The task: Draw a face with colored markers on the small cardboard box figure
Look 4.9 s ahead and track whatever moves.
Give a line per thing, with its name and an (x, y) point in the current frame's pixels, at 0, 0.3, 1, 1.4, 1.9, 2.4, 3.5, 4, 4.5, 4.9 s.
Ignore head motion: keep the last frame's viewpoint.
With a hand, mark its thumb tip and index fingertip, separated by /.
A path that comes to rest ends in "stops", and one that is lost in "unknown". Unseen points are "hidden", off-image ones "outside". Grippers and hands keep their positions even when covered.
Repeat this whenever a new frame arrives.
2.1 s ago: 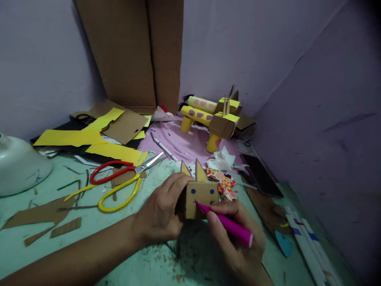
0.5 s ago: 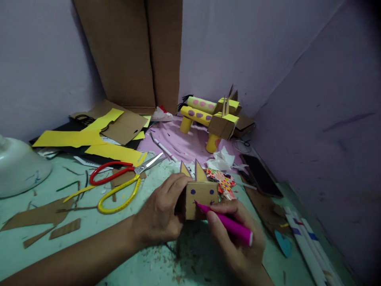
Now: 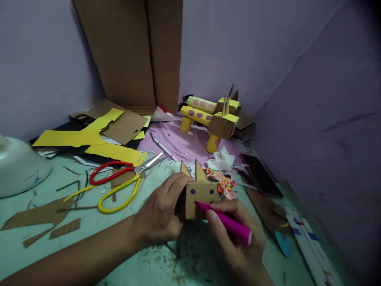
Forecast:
magenta marker: (226, 222) (226, 222) (265, 220) (244, 217) stops
right hand: (211, 211)/(209, 214) (211, 211)/(209, 214) (245, 202)/(244, 210) (228, 205)/(226, 211) (226, 206)/(224, 213) (225, 207)/(223, 214) (225, 205)/(223, 212) (226, 204)/(224, 214) (225, 204)/(224, 214) (224, 204)/(222, 212)

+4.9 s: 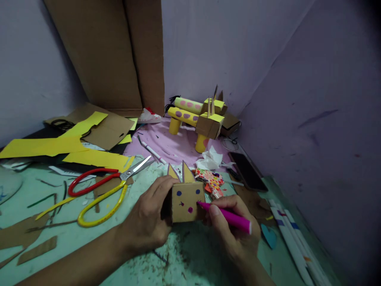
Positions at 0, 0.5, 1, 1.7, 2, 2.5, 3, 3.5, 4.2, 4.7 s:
magenta marker: (227, 216) (227, 218) (232, 229) (212, 224) stops
right hand: (210, 205)/(209, 212) (210, 205)/(208, 213) (214, 214)/(213, 217) (199, 213)/(197, 219) (197, 213)/(196, 220) (199, 211)/(197, 218) (197, 213)/(197, 222) (196, 213)/(195, 220) (196, 213)/(195, 221) (194, 214)/(194, 223)

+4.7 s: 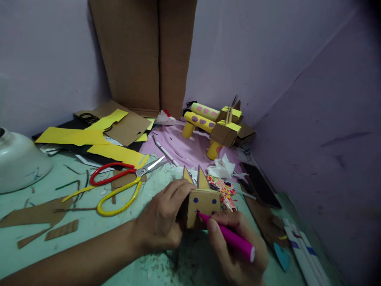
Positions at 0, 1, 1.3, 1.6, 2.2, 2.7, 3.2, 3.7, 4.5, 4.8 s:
small cardboard box figure with ears: (203, 208) (204, 208) (204, 208) (204, 208) (204, 208) (204, 208) (205, 208) (205, 207) (202, 196) (204, 198)
magenta marker: (227, 234) (229, 235) (228, 233) (228, 234) (228, 232) (228, 232) (228, 231) (238, 229) (262, 209) (252, 209)
left hand: (179, 220)/(199, 191) (180, 218)/(199, 191) (180, 219)/(199, 191) (181, 219)/(199, 191) (180, 220)/(199, 192) (181, 219)/(200, 191) (181, 220)/(200, 192) (184, 216)/(199, 190) (188, 206)/(182, 169) (189, 207)/(186, 172)
right hand: (211, 219)/(211, 228) (213, 221)/(213, 229) (215, 219)/(214, 226) (214, 220)/(214, 228) (214, 219)/(213, 225) (215, 218)/(213, 224) (214, 219)/(213, 224) (224, 213)/(223, 221) (257, 194)/(244, 201) (245, 194)/(236, 198)

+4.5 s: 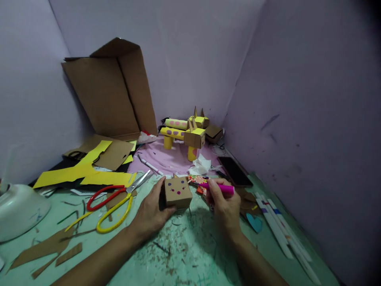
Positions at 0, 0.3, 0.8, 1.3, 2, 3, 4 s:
magenta marker: (218, 188) (212, 190) (218, 187) (206, 189) (206, 188) (212, 201) (207, 211)
left hand: (173, 205)/(165, 177) (174, 206)/(168, 179) (165, 202)/(165, 180) (165, 204)/(168, 183) (167, 206)/(168, 182) (179, 209)/(173, 182) (162, 218)/(163, 220)
right hand: (210, 178)/(209, 187) (204, 181)/(203, 187) (206, 181)/(207, 173) (194, 196)/(196, 176) (199, 202)/(196, 177) (199, 196)/(197, 195) (199, 207)/(195, 209)

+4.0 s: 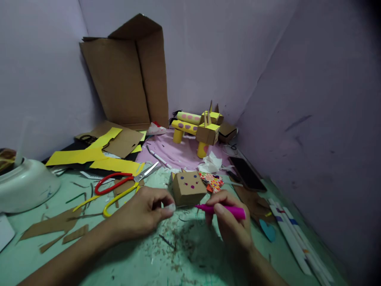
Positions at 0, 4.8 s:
magenta marker: (223, 211) (314, 254)
white marker with blue band: (301, 238) (240, 267)
left hand: (170, 211)/(171, 213) (205, 266)/(199, 273)
right hand: (215, 205)/(208, 206) (219, 241)/(216, 268)

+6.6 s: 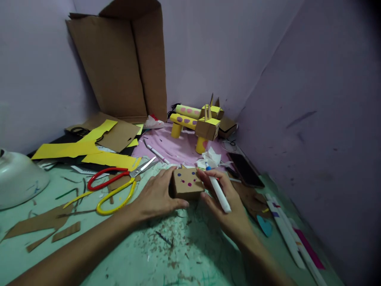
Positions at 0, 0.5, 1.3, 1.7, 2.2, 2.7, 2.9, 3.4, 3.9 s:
small cardboard box figure with ears: (188, 184) (189, 191) (191, 194) stops
white marker with blue band: (218, 190) (249, 226) (237, 245) (237, 245) (235, 244) (235, 244) (237, 243) (238, 239) (238, 238)
left hand: (186, 201)/(178, 170) (187, 206)/(180, 182) (182, 205)/(180, 183) (184, 206)/(181, 184) stops
right hand: (201, 191)/(203, 175) (218, 207)/(215, 207) (208, 215)/(210, 223) (207, 217)/(208, 224) (206, 216)/(208, 224) (206, 215)/(207, 223) (208, 216)/(210, 225) (211, 212)/(212, 222) (210, 212)/(212, 221)

